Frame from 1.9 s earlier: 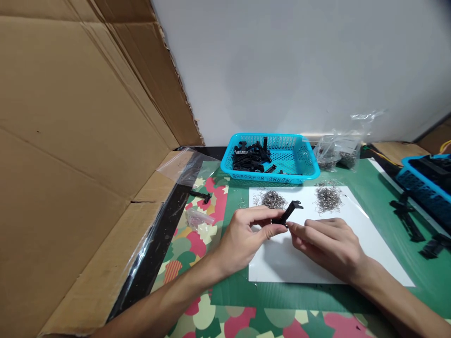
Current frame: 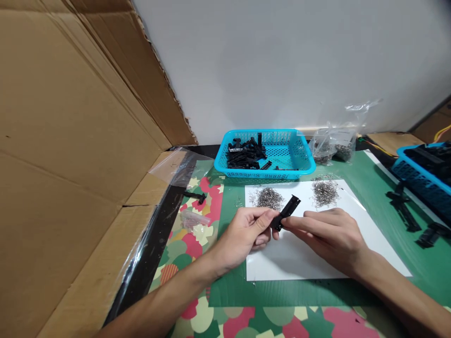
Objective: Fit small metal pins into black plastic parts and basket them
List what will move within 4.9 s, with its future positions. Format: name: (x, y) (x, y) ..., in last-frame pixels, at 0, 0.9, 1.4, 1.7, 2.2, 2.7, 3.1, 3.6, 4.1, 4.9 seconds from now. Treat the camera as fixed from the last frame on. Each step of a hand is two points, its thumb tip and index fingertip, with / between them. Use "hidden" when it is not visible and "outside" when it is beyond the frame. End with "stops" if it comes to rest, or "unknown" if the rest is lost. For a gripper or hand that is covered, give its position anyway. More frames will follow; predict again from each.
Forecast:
black plastic part: (285, 212) (289, 227) (297, 237) (285, 221) (281, 203) (282, 201) (279, 201) (286, 203) (279, 198) (286, 206)
left hand: (279, 210)/(285, 226) (280, 232)/(285, 218) (282, 242)/(289, 237) (277, 228)/(286, 215) (273, 208)/(268, 202) (273, 207)/(268, 201) (278, 213)/(269, 204) (277, 213)/(272, 205) (275, 210)/(270, 202) (274, 222)/(280, 219)
right hand: (295, 223)/(286, 226) (319, 203)/(298, 192) (334, 193)/(296, 204) (320, 187)/(306, 199) (288, 217)/(290, 218) (296, 204)/(298, 210) (294, 205)/(296, 212) (297, 202)/(302, 207) (295, 205)/(296, 211) (297, 221)/(293, 226)

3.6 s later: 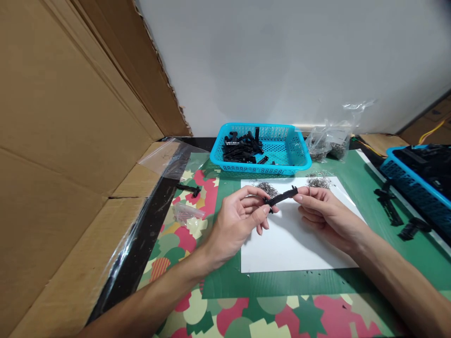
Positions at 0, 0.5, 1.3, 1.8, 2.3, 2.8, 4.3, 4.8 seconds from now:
black plastic part: (282, 197) (275, 192) (282, 200) (279, 229) (272, 229) (277, 228) (294, 235) (290, 241)
left hand: (274, 206)/(268, 199) (272, 204)/(266, 196) (270, 216)/(276, 212) (277, 207)/(282, 206) (282, 207)/(284, 212) (280, 207)/(281, 207) (287, 216)/(287, 210) (287, 221)/(288, 213)
right hand: (293, 196)/(297, 202) (291, 199)/(292, 205) (293, 215)/(288, 220) (300, 212)/(293, 217) (293, 214)/(288, 218) (294, 215)/(288, 220) (295, 216)/(290, 218) (294, 220)/(292, 223)

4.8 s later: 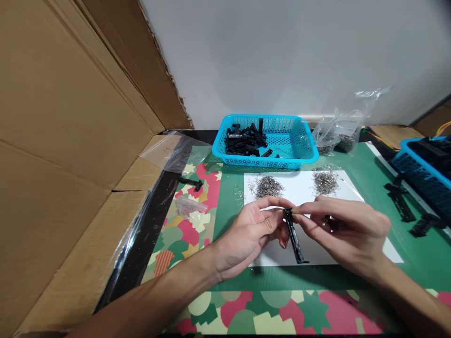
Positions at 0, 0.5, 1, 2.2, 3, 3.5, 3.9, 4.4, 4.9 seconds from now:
black plastic part: (295, 237) (297, 235) (300, 238) (284, 211) (284, 221) (293, 223) (295, 228) (293, 228) (295, 223)
left hand: (292, 215)/(292, 207) (291, 213)/(293, 207) (293, 215)/(293, 210) (281, 200)/(281, 193) (282, 225)/(289, 218) (283, 228)/(285, 233) (289, 230)/(285, 240) (289, 235)/(289, 237) (285, 230)/(287, 226)
right hand: (299, 215)/(297, 218) (299, 215)/(295, 217) (300, 215)/(298, 219) (295, 215)/(295, 211) (294, 214)/(296, 222) (311, 183)/(310, 227) (299, 181)/(302, 223) (297, 191)/(301, 230) (402, 152)/(363, 194)

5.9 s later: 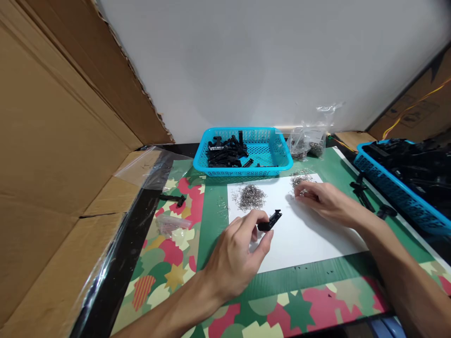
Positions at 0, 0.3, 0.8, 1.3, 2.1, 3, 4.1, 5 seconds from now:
right hand: (298, 197)/(298, 201) (301, 189)/(304, 194) (304, 188)/(307, 193) (304, 180)/(307, 185) (299, 178)/(301, 182) (292, 182)/(294, 186) (281, 213)/(281, 216) (277, 209)/(276, 213)

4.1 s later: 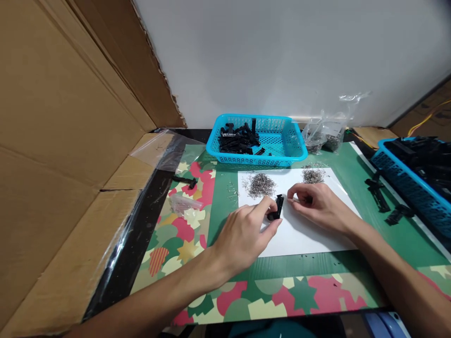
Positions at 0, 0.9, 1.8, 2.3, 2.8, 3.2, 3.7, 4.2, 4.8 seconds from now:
right hand: (290, 201)/(289, 204) (286, 197)/(284, 201) (288, 199)/(287, 204) (288, 199)/(288, 206) (287, 196)/(282, 204) (283, 196)/(284, 200) (287, 198)/(286, 202) (286, 198)/(289, 208) (286, 194)/(283, 193)

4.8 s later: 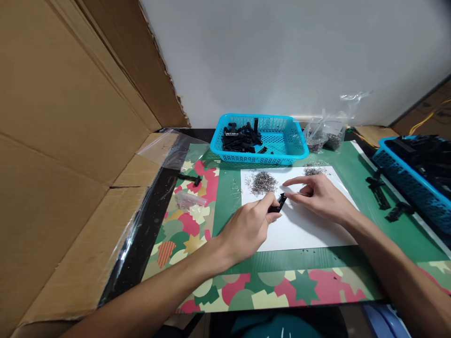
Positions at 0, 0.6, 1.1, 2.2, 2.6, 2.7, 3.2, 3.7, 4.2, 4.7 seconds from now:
black plastic part: (278, 204) (282, 204) (283, 204) (294, 164) (417, 202) (411, 203) hidden hidden hidden hidden
black plastic part: hidden hidden hidden hidden hidden hidden hidden hidden (266, 101) (267, 200)
left hand: (275, 215)/(278, 213) (275, 212)/(282, 206) (274, 213)/(282, 209) (285, 175)/(294, 167) (420, 210)/(409, 209) (417, 203)/(407, 202) (342, 134)/(334, 142) (266, 143)/(261, 136) (261, 102)/(261, 108) (271, 185)/(257, 191)
right hand: (287, 191)/(284, 190) (305, 163)/(299, 194) (295, 165)/(302, 200) (298, 161)/(289, 189) (286, 173)/(280, 193) (293, 174)/(275, 198) (292, 174)/(278, 199) (310, 174)/(276, 201) (295, 174)/(301, 193) (272, 198)/(269, 200)

